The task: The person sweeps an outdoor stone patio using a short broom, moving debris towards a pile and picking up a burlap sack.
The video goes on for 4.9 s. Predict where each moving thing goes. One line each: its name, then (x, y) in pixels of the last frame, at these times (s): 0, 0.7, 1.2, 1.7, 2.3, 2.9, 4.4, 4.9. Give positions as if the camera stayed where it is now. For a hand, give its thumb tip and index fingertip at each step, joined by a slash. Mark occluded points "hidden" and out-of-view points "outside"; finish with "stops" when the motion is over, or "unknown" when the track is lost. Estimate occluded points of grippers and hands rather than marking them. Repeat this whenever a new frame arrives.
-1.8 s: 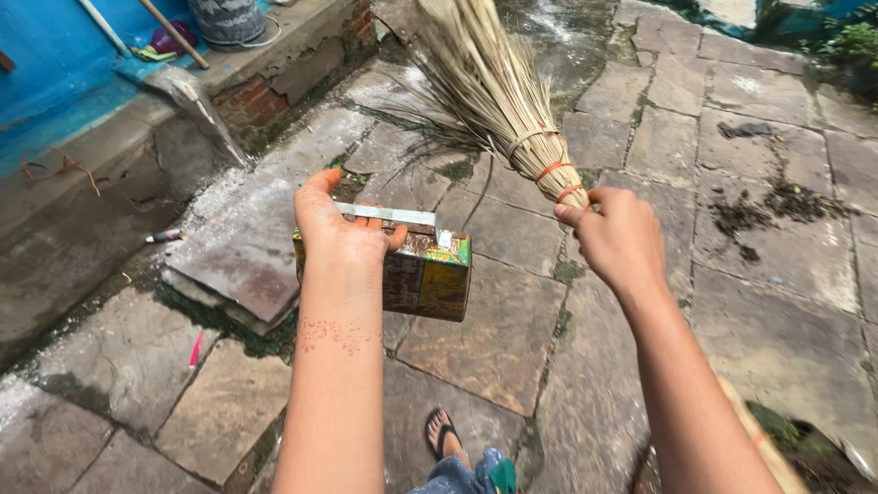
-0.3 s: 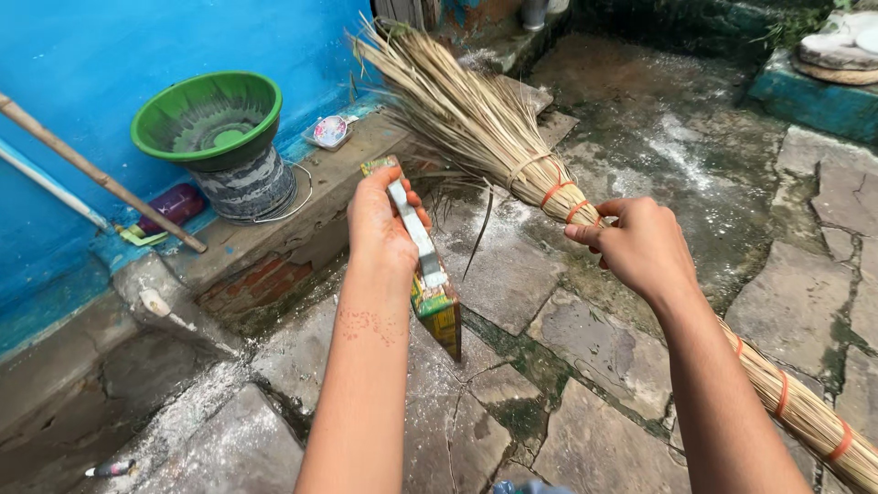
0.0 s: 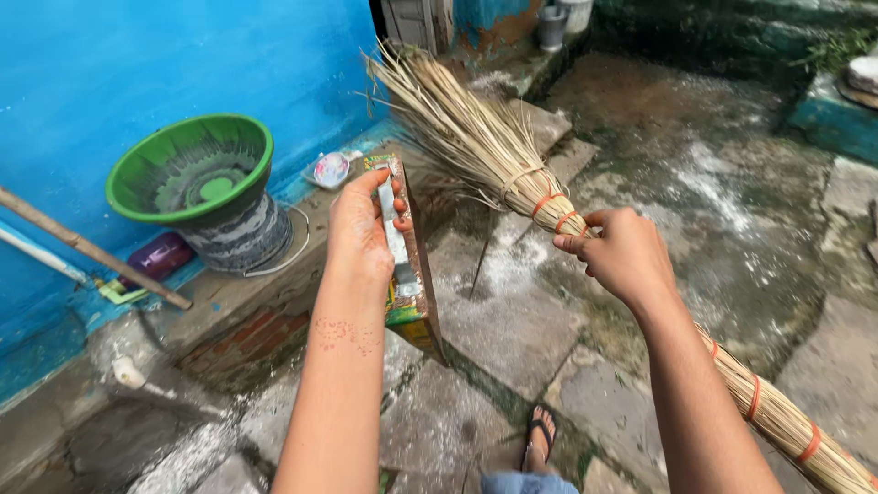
straw broom with orange bands: (569, 226) (495, 51) (438, 35) (400, 57) (376, 60) (381, 57) (443, 94) (461, 53)
rusty metal dustpan: (409, 268) (378, 56) (328, 38) (301, 41) (294, 58) (292, 63) (358, 68) (375, 109)
left hand: (382, 170)/(388, 178) outside/(343, 3) outside (285, 26)/(281, 24) (285, 47)/(282, 47) (291, 48)/(289, 45) (357, 52)/(358, 50) (368, 92)/(370, 89)
right hand: (554, 241)/(573, 230) (484, 60)/(496, 55) (432, 41)/(446, 40) (395, 59)/(397, 60) (377, 67)/(380, 65) (382, 59)/(387, 57) (439, 92)/(439, 96) (458, 57)/(462, 58)

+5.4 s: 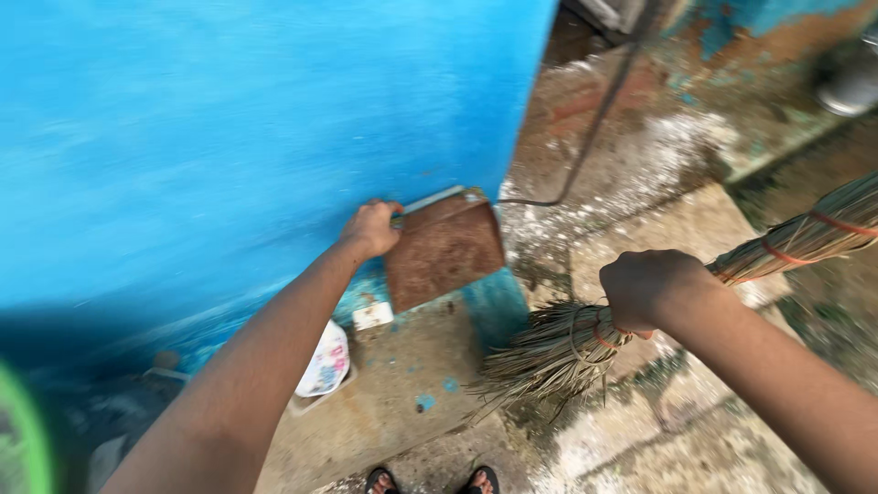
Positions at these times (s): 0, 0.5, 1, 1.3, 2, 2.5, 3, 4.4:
straw broom with orange bands: (645, 305) (517, 274) (524, 288) (507, 283) (482, 294) (454, 263) (407, 223) (397, 290)
clear plastic basket with floral plate: (324, 365) (324, 365) (324, 365) (324, 365) (323, 339) (190, 331) (129, 330) (51, 492)
small white rectangular scrap: (372, 316) (372, 316) (392, 303) (330, 380) stops
left hand: (398, 233)/(401, 210) (352, 324)/(359, 314) (373, 318)/(384, 314) (369, 318)/(362, 297) (298, 369)/(290, 365) (161, 373)/(171, 372) (93, 394)/(105, 400) outside
right hand: (650, 328)/(641, 316) (519, 284)/(524, 287) (541, 287)/(535, 282) (511, 274)/(514, 276) (487, 280)/(507, 284) (452, 275)/(461, 270) (404, 242)/(401, 236) (379, 301)/(386, 292)

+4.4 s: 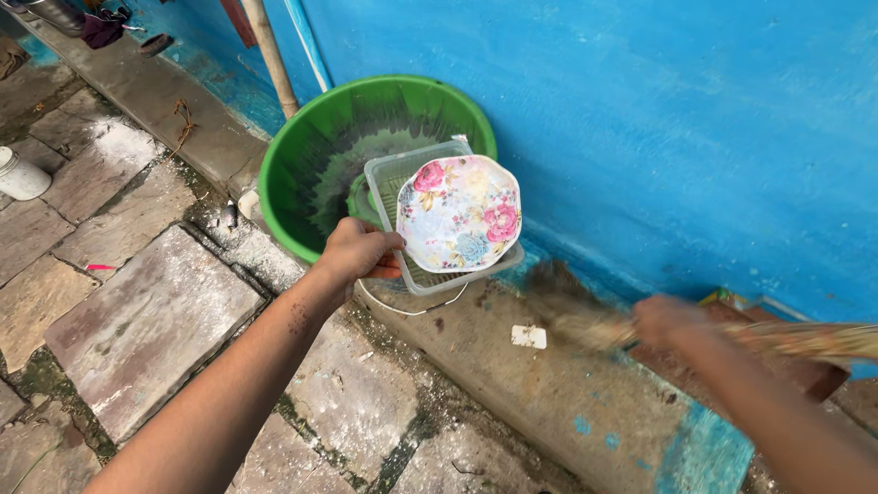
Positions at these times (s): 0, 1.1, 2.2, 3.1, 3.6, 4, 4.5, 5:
straw broom with orange bands: (658, 333) (549, 445) (564, 404) (595, 382) (446, 346) (196, 474) outside outside
clear plastic basket with floral plate: (450, 215) (370, 289) (512, 288) (530, 313) (536, 308) (536, 308) hidden hidden
small white rectangular scrap: (528, 336) (386, 351) outside stops
left hand: (400, 242)/(399, 247) (316, 319)/(318, 321) (475, 322)/(468, 317) (515, 343)/(507, 334) (252, 424)/(244, 398) outside outside outside
right hand: (640, 325)/(645, 326) (526, 440)/(536, 446) (537, 415)/(522, 395) (562, 396)/(547, 375) (412, 369)/(410, 355) outside/(202, 458) outside outside

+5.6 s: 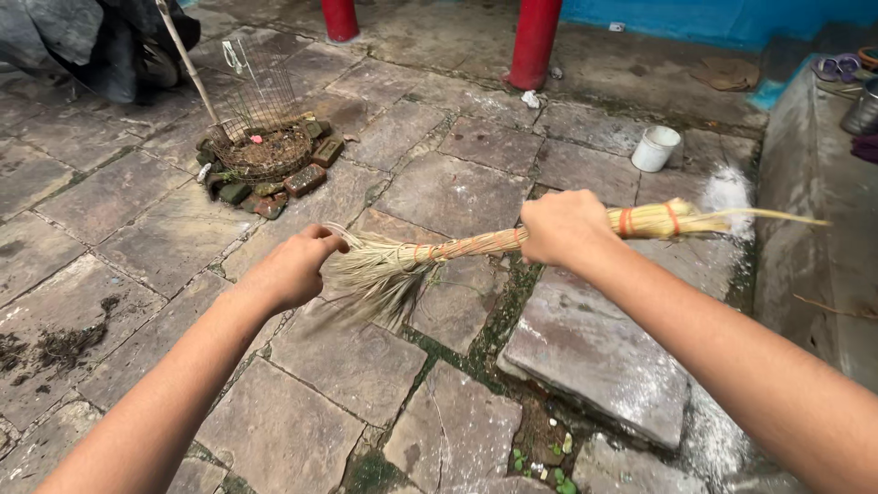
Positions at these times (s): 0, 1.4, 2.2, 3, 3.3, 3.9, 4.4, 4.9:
straw broom with orange bands: (480, 246) (468, 56) outside outside outside outside outside outside
left hand: (308, 274)/(346, 244) (355, 59)/(349, 64) outside outside outside outside outside outside
right hand: (534, 254)/(545, 237) (484, 63)/(495, 52) outside outside outside outside outside outside

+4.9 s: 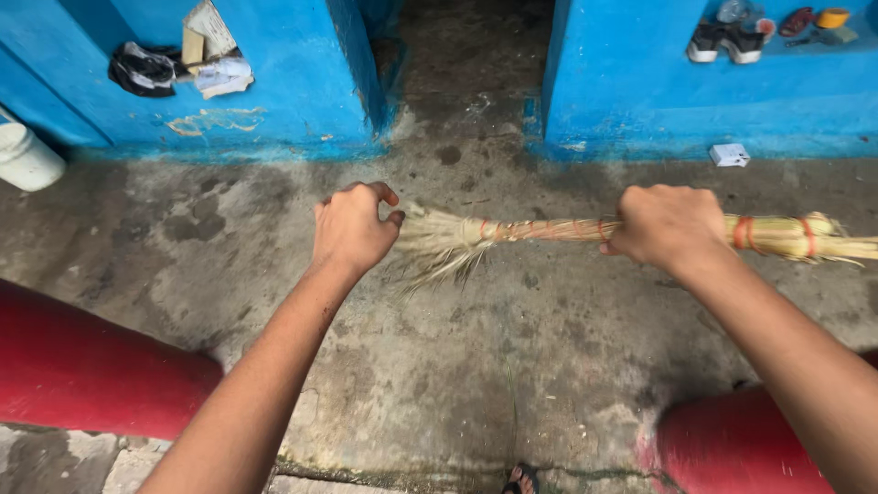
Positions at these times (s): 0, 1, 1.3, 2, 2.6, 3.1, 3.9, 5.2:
straw broom with orange bands: (576, 231) (530, 108) (562, 113) (599, 116) (553, 189) (558, 246) (531, 206) (551, 218)
left hand: (397, 217)/(393, 203) (419, 42)/(422, 43) (476, 44)/(477, 43) (559, 42)/(560, 43) (564, 130)/(566, 130) (576, 202)/(577, 202) (555, 194)/(566, 174) (569, 208)/(598, 198)
right hand: (604, 253)/(637, 238) (533, 129)/(561, 133) (556, 132)/(585, 141) (588, 129)/(600, 151) (520, 199)/(526, 221) (527, 258)/(517, 277) (520, 213)/(515, 231) (547, 223)/(542, 238)

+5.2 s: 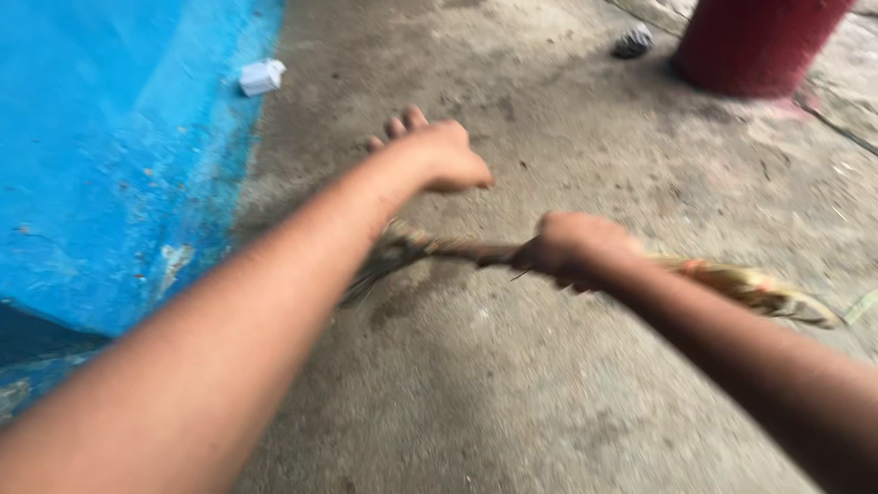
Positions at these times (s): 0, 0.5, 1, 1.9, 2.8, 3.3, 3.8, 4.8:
straw broom with orange bands: (487, 255) (467, 205) (523, 226) (787, 255) outside outside outside outside
left hand: (485, 183)/(442, 129) (449, 134)/(412, 100) (496, 187)/(473, 163) (723, 138)/(697, 116) (837, 177)/(812, 144) outside outside outside
right hand: (508, 261)/(553, 272) (494, 235)/(522, 264) (542, 242)/(578, 258) (839, 343)/outside outside outside outside outside

